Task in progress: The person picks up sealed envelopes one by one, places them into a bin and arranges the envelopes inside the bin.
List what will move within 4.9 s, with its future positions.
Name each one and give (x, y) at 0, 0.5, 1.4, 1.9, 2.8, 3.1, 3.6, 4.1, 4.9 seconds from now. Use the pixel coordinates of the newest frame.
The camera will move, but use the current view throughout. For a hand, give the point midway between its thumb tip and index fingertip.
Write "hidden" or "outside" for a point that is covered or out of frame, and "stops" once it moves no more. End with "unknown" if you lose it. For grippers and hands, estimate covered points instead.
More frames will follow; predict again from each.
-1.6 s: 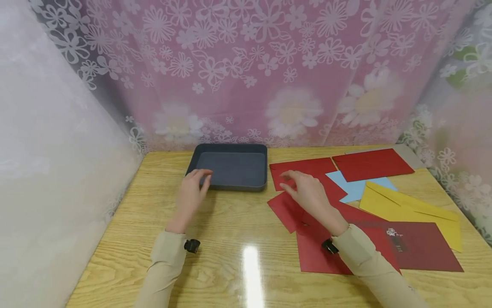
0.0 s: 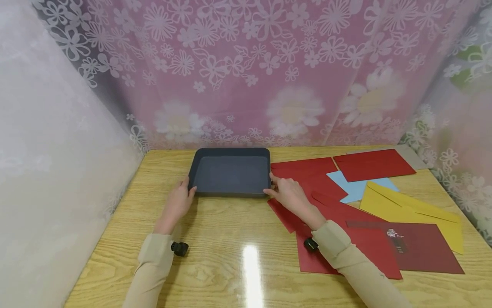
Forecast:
dark gray rectangular bin: (231, 172) (232, 176) (232, 186) (232, 190) stops
left hand: (197, 181) (197, 187) (196, 200) (196, 205) (204, 204) (218, 213) (214, 217) stops
right hand: (271, 183) (273, 188) (276, 200) (277, 205) (277, 206) (278, 206) (278, 206) (278, 206) (335, 233)

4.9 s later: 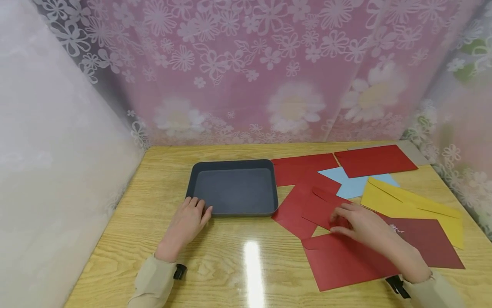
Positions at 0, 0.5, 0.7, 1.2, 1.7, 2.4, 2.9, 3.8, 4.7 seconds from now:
red envelope: (356, 257) (356, 256) (356, 256) (327, 221) (271, 174) (237, 184) (236, 188) (238, 202) (238, 206)
right hand: (336, 228) (340, 242) (340, 240) (323, 207) (276, 160) (236, 168) (245, 174) (247, 187) (275, 182)

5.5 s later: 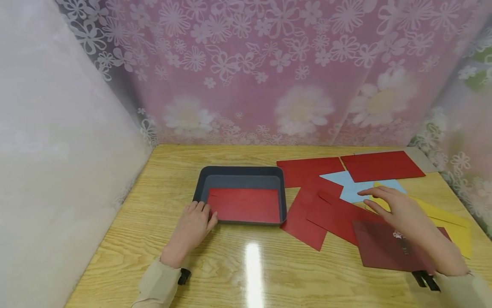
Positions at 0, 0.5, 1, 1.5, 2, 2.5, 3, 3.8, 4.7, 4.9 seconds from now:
maroon envelope with flower emblem: (410, 248) (410, 248) (410, 247) (408, 247) (397, 226) (380, 206) (331, 185) (250, 182) (245, 202) (245, 205)
right hand: (366, 201) (399, 225) (399, 235) (399, 228) (390, 203) (367, 182) (322, 165) (257, 167) (255, 189) (258, 190)

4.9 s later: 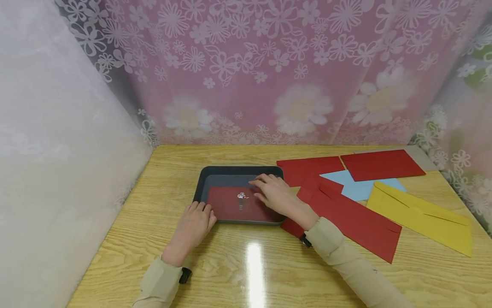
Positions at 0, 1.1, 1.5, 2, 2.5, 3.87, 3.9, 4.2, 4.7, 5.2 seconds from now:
red envelope: (353, 221) (353, 221) (353, 221) (352, 221) (350, 225) (349, 201) (348, 199) (325, 188) (282, 186) (246, 179)
right hand: (257, 189) (319, 183) (351, 196) (356, 209) (354, 213) (338, 179) (338, 177) (317, 167) (277, 167) (256, 165)

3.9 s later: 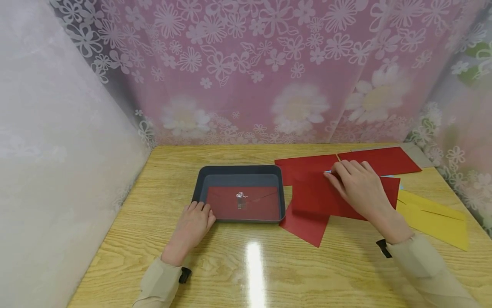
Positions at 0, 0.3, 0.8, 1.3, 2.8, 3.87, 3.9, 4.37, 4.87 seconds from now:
red envelope: (344, 196) (323, 185) (280, 184) (244, 178) (243, 204) stops
right hand: (335, 175) (315, 165) (275, 165) (254, 164) (275, 177) (383, 183) (386, 185) (411, 198) (411, 199)

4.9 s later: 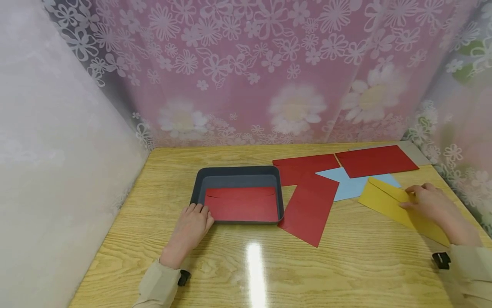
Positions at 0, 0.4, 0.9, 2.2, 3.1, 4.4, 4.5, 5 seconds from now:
yellow envelope: (411, 213) (404, 218) (398, 212) (360, 183) (259, 174) (241, 204) stops
right hand: (408, 198) (402, 202) (394, 193) (346, 164) (266, 157) (272, 175) (279, 173) (302, 187)

